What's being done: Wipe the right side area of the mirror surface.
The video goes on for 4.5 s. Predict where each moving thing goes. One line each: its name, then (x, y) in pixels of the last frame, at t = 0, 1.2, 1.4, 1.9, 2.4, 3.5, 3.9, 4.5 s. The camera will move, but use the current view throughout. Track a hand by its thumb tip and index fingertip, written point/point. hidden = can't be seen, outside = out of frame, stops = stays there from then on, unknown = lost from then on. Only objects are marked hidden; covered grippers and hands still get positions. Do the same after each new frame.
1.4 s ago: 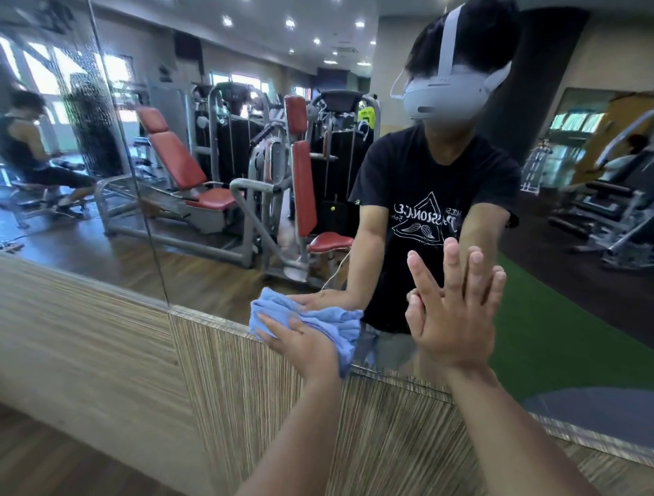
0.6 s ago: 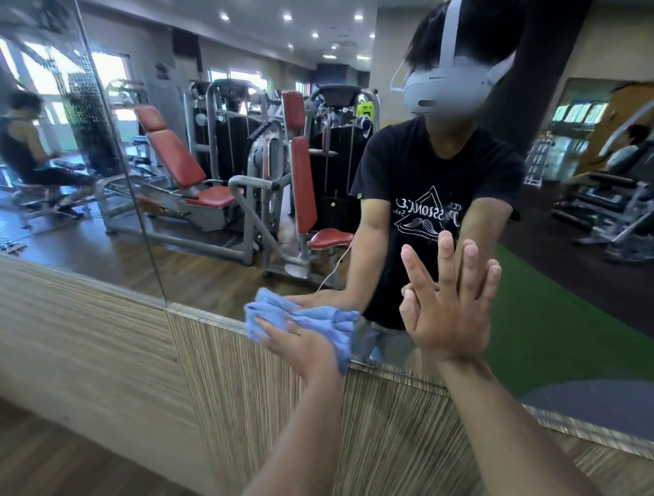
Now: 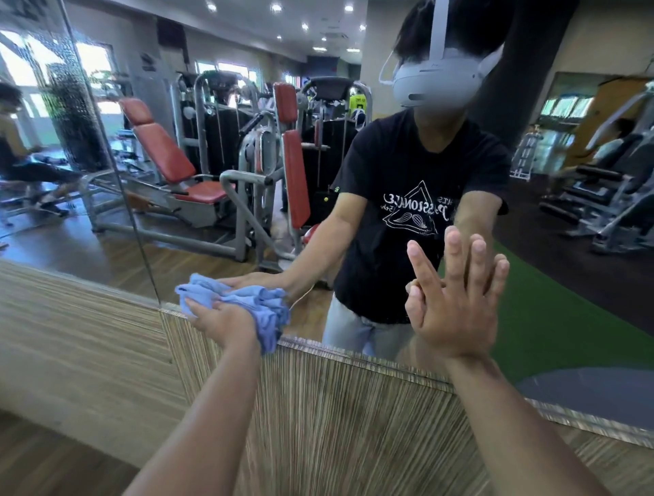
light blue cleaning cloth: (235, 308) (280, 288) (352, 259) (460, 308) (561, 257) (488, 317) (511, 265) (478, 333)
left hand: (215, 302)/(187, 296) (268, 280)/(236, 265) (358, 249)/(330, 218) (461, 335)/(493, 305) (571, 268)/(597, 228) (474, 326)/(538, 324) (503, 277)/(569, 259) (488, 347)/(528, 345)
right hand: (417, 282)/(419, 241) (454, 292)/(462, 244) (541, 295)/(567, 242) (647, 280)/outside (641, 281)/outside stops

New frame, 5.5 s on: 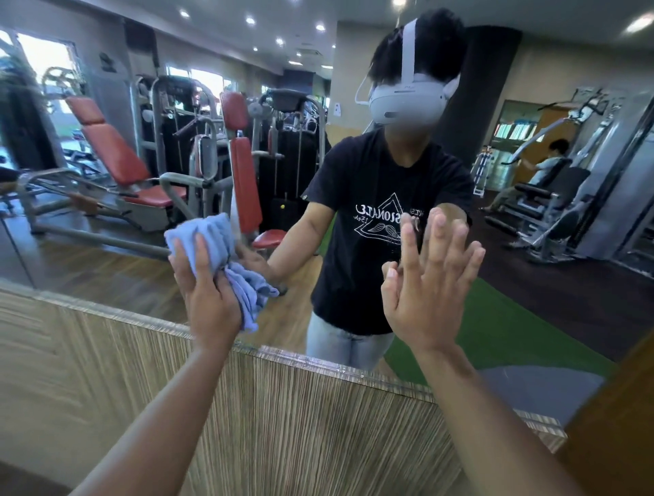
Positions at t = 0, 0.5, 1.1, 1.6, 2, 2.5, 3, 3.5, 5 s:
light blue cleaning cloth: (220, 269) (262, 332) (281, 337) (205, 321) (230, 326) (196, 318) (254, 331) (270, 273) (476, 233)
left hand: (218, 274)/(200, 236) (244, 324)/(214, 318) (267, 335)/(233, 329) (183, 313)/(154, 308) (214, 323)/(184, 316) (174, 311)/(145, 306) (240, 320)/(207, 310) (269, 260)/(234, 234) (462, 242)/(525, 228)
right hand: (399, 265)/(416, 223) (361, 289)/(358, 252) (363, 289)/(360, 251) (362, 289)/(361, 252) (362, 290)/(361, 252) (362, 290)/(360, 252) (361, 291)/(360, 251) (370, 293)/(365, 255) (588, 287)/(637, 243)

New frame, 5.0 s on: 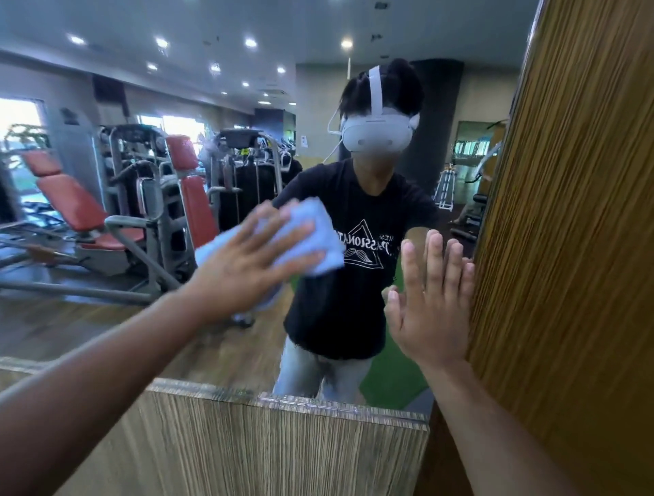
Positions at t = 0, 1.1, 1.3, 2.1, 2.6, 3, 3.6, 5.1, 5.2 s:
light blue cleaning cloth: (281, 245) (292, 272) (289, 350) (293, 330) (269, 341) (296, 376) (239, 380) (268, 383) (264, 385)
left hand: (279, 255)/(315, 237) (299, 284)/(330, 276) (300, 364)/(330, 362) (293, 340)/(327, 335) (272, 356)/(303, 349) (312, 394)/(337, 390) (247, 397)/(275, 395) (259, 377)/(221, 374) (248, 376)/(212, 372)
right hand: (397, 284)/(415, 241) (398, 284)/(418, 243) (398, 285)/(418, 242) (377, 314)/(376, 276) (372, 314)/(374, 280) stops

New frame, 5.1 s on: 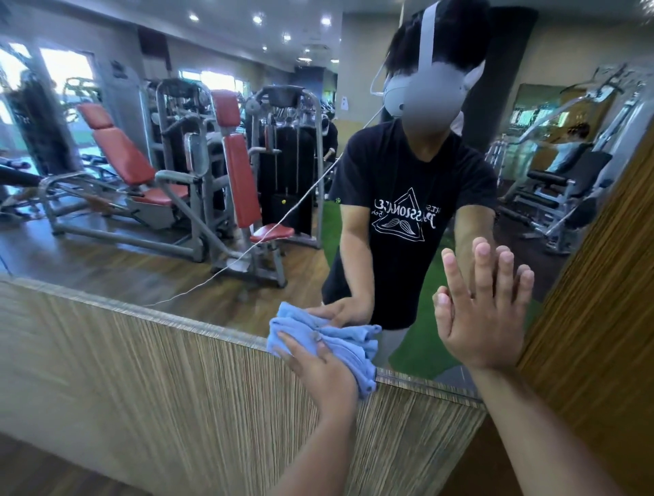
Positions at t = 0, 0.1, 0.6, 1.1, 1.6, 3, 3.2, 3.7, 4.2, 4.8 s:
light blue cleaning cloth: (325, 344) (320, 344) (301, 331) (402, 186) (400, 237) (420, 292) (390, 267) (399, 318) (424, 228) (407, 268)
left hand: (318, 337)/(280, 329) (306, 334)/(270, 326) (284, 319)/(248, 310) (419, 193)/(432, 139) (402, 247)/(447, 241) (440, 317)/(470, 318) (406, 288)/(438, 287) (414, 345)/(448, 341) (436, 240)/(471, 227) (414, 279)/(452, 278)
right hand: (446, 291)/(456, 250) (446, 290)/(456, 250) (446, 289)/(456, 249) (515, 290)/(543, 242) (519, 285)/(547, 237) (564, 275)/(589, 222) (543, 278)/(589, 222) (538, 277)/(591, 222) (505, 290)/(583, 223) (505, 291)/(584, 223)

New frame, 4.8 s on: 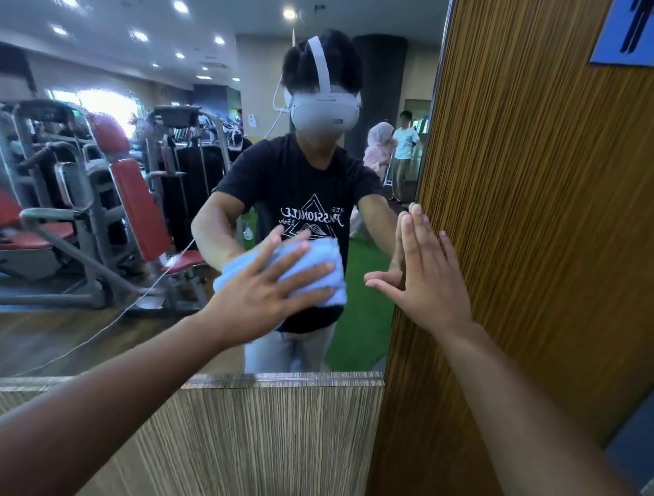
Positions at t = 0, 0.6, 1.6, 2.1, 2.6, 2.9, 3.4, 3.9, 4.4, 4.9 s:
light blue cleaning cloth: (286, 274) (313, 356) (297, 359) (284, 259) (303, 258) (334, 205) (339, 200) (358, 229) (344, 360) (324, 338)
left hand: (293, 284)/(326, 276) (327, 374)/(351, 367) (307, 380)/(332, 370) (286, 268)/(320, 257) (326, 271)/(349, 266) (351, 204)/(379, 203) (359, 202)/(386, 198) (385, 240)/(403, 236) (372, 380)/(384, 372) (341, 353)/(362, 346)
right hand: (369, 279)/(410, 215) (370, 278)/(412, 214) (371, 279)/(414, 214) (375, 271)/(412, 213) (461, 211)/(437, 164) (450, 202)/(434, 161) (442, 195)/(425, 157) (429, 198)/(426, 155) (436, 198)/(424, 161) (424, 211)/(422, 161)

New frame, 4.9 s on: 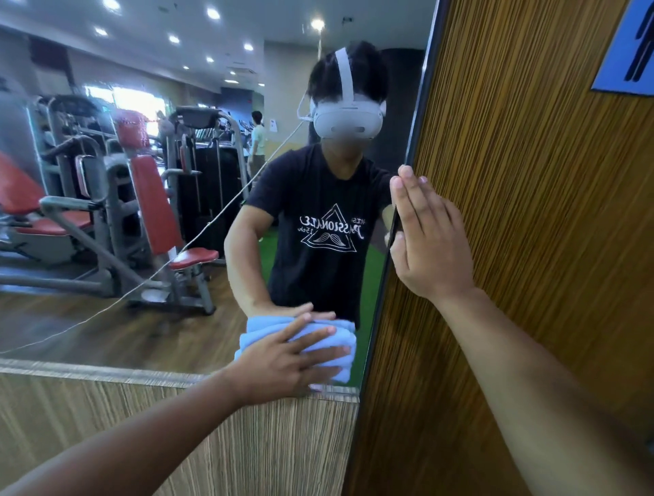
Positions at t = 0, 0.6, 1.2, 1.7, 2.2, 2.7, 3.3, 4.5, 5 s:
light blue cleaning cloth: (298, 349) (242, 223) (95, 130) outside (39, 204) outside outside outside outside
left hand: (314, 365)/(336, 360) (250, 234)/(286, 222) (108, 138)/(113, 76) outside (55, 214)/(75, 187) outside (7, 216)/(18, 177) outside outside
right hand: (404, 229)/(403, 178) (337, 176)/(356, 121) (207, 142)/(211, 84) (201, 148)/(208, 90) (202, 150)/(210, 93) (202, 147)/(207, 91) (163, 150)/(164, 86) outside outside

